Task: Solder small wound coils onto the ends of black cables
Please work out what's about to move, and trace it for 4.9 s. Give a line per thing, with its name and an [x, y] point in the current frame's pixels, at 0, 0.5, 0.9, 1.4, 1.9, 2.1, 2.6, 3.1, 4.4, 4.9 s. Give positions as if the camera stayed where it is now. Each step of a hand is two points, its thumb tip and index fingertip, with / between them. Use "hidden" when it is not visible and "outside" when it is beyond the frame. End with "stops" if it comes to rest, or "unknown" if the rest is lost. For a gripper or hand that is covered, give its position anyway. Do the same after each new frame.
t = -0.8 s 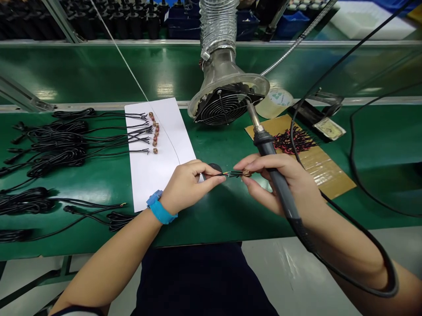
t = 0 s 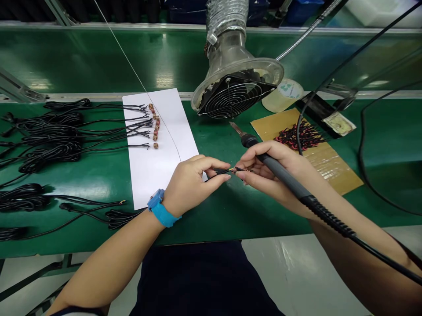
bundled black cable: [122, 219] [123, 219] [124, 216] [125, 217] [126, 216] [126, 216] [125, 216] [126, 217] [137, 222] [141, 220]
thin silver solder wire: [145, 90] [147, 91] [143, 92] [144, 92] [157, 89] [149, 91] [151, 93] [151, 94] outside [53, 98]
left hand: [228, 177]/[229, 170] [227, 177]/[230, 171] [224, 173]/[227, 169] [224, 173]/[227, 170] [222, 172]/[228, 169] [221, 171]/[228, 169] [221, 170]/[224, 168] [222, 171]/[224, 167] [98, 234]/[113, 210] [119, 229]/[123, 217]
right hand: [238, 174]/[245, 162] [234, 173]/[245, 161] [235, 171]/[247, 155] [232, 170]/[245, 156] stops

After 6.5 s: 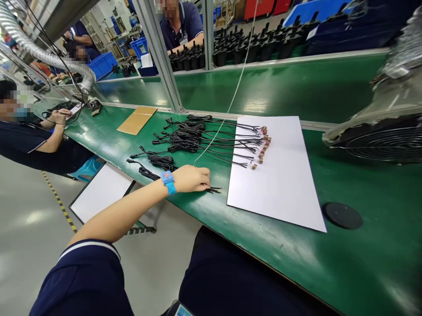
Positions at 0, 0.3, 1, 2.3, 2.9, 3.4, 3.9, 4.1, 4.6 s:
soldering iron: hidden hidden hidden outside outside outside outside outside [421, 227]
bundled black cable: [162, 162] [159, 160] [203, 174] [206, 183] stops
thin silver solder wire: [234, 97] [217, 82] [306, 90] [266, 99] [265, 108] [267, 106] [267, 108] [268, 107] [270, 105]
left hand: [208, 186]/[207, 186] [147, 124]/[150, 127] [295, 201]/[303, 195] [320, 202]/[332, 202] [333, 205]/[340, 200] [336, 207]/[339, 205] [337, 207]/[334, 206] stops

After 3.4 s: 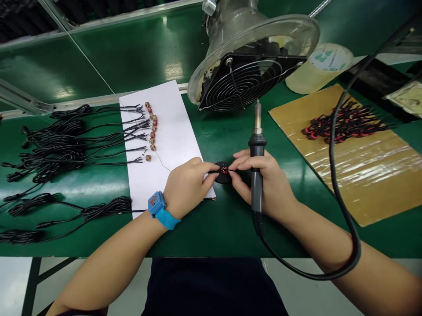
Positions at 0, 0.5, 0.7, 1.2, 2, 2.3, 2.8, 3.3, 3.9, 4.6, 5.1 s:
soldering iron: [257, 171] [256, 170] [267, 166] [253, 169] [263, 176] [253, 184] [265, 169] [257, 183] [268, 203] [288, 216] [315, 227]
bundled black cable: [109, 208] [109, 208] [108, 208] [107, 208] [105, 212] [105, 212] [103, 214] [101, 216] [88, 225] [97, 229] [99, 238]
small red wound coil: [224, 169] [223, 170] [224, 170] [224, 170] [227, 173] [225, 173] [225, 173] [224, 174] [214, 188] [216, 188] [222, 186]
thin silver solder wire: [111, 90] [114, 93] [115, 91] [115, 88] [104, 89] [105, 93] [100, 106] [98, 95] [71, 86] [97, 91] [99, 103]
left hand: [214, 174]/[216, 169] [215, 174]/[215, 171] [213, 174]/[215, 170] [213, 173]/[215, 171] [227, 169]/[218, 179] [224, 170]/[220, 178] [216, 187]/[207, 187] [209, 183]/[203, 182] [212, 194]/[200, 183] [217, 192]/[218, 194] [227, 196]/[219, 194]
right hand: [233, 173]/[238, 171] [233, 175]/[240, 170] [236, 176]/[249, 164] [225, 175]/[238, 167] [236, 179]/[243, 181] [235, 184]/[231, 188] [233, 171]/[245, 162] [239, 179]/[235, 177] [221, 194]/[235, 192] [223, 193]/[247, 192] [229, 192]/[268, 184]

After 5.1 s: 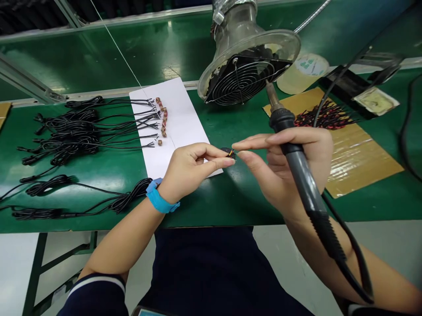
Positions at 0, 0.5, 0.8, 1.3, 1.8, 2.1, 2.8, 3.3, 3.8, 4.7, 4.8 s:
soldering iron: [298, 167] [281, 154] [278, 160] [280, 165] [314, 177] [305, 184] [298, 185] [295, 184] [297, 182] [261, 163] [259, 161]
bundled black cable: [131, 196] [129, 195] [130, 196] [133, 195] [136, 193] [138, 191] stops
thin silver solder wire: [138, 83] [121, 79] [135, 74] [151, 82] [146, 82] [151, 86] [155, 89] [157, 90] [158, 91] [154, 87] [154, 85]
left hand: [234, 162]/[228, 162] [216, 149]/[227, 143] [228, 159]/[230, 157] [230, 156]/[229, 160] [224, 156]/[224, 161] [223, 155]/[226, 158] [223, 154]/[228, 158] [223, 155]/[228, 159] [223, 155]/[227, 158] [225, 155]/[229, 156] [225, 155]/[229, 155]
right hand: [236, 157]/[267, 143] [231, 157]/[257, 143] [233, 160]/[263, 150] [244, 155]/[256, 150] [280, 169]/[279, 158] [273, 173]/[270, 165] [267, 173]/[263, 166] [268, 174]/[264, 168] [275, 174]/[270, 162] [241, 151]/[235, 152] [239, 152]/[235, 150]

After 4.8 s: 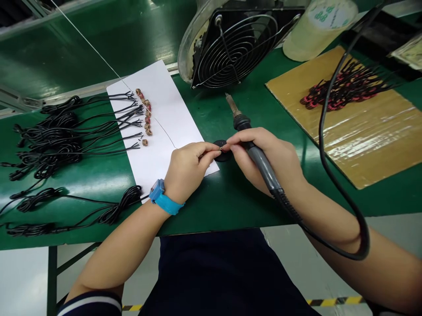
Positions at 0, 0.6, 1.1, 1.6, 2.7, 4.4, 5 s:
soldering iron: [258, 158] [258, 155] [270, 153] [257, 152] [312, 201] [318, 198] [270, 169]
bundled black cable: [123, 205] [124, 204] [124, 204] [126, 207] [131, 208] [131, 207] [127, 209]
thin silver solder wire: [117, 76] [115, 77] [111, 82] [108, 83] [117, 83] [118, 85] [108, 74]
right hand: [234, 148]/[228, 146] [228, 152]/[231, 143] [238, 150]/[240, 143] [230, 154]/[234, 142] [271, 189]/[282, 170] [279, 186]/[295, 164] [241, 151]/[240, 150]

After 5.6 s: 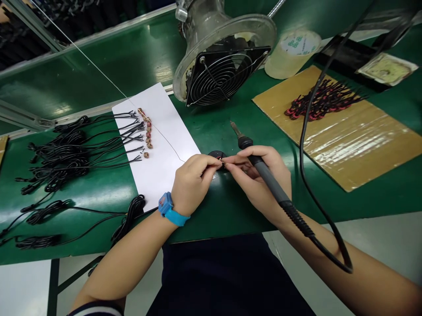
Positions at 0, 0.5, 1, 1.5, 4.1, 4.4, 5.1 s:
soldering iron: [265, 174] [247, 174] [248, 172] [248, 162] hidden [300, 204] [250, 169]
thin silver solder wire: [124, 95] [122, 98] [118, 101] [120, 103] [132, 108] [132, 108] [123, 102]
left hand: [216, 165]/[222, 166] [222, 163]/[215, 163] [219, 163]/[219, 173] [214, 160]/[216, 167] [222, 159]/[222, 169] [222, 159]/[223, 170] [214, 159]/[218, 162]
right hand: [229, 166]/[241, 156] [228, 167]/[226, 163] [227, 165]/[229, 163] [223, 165]/[230, 154] unknown

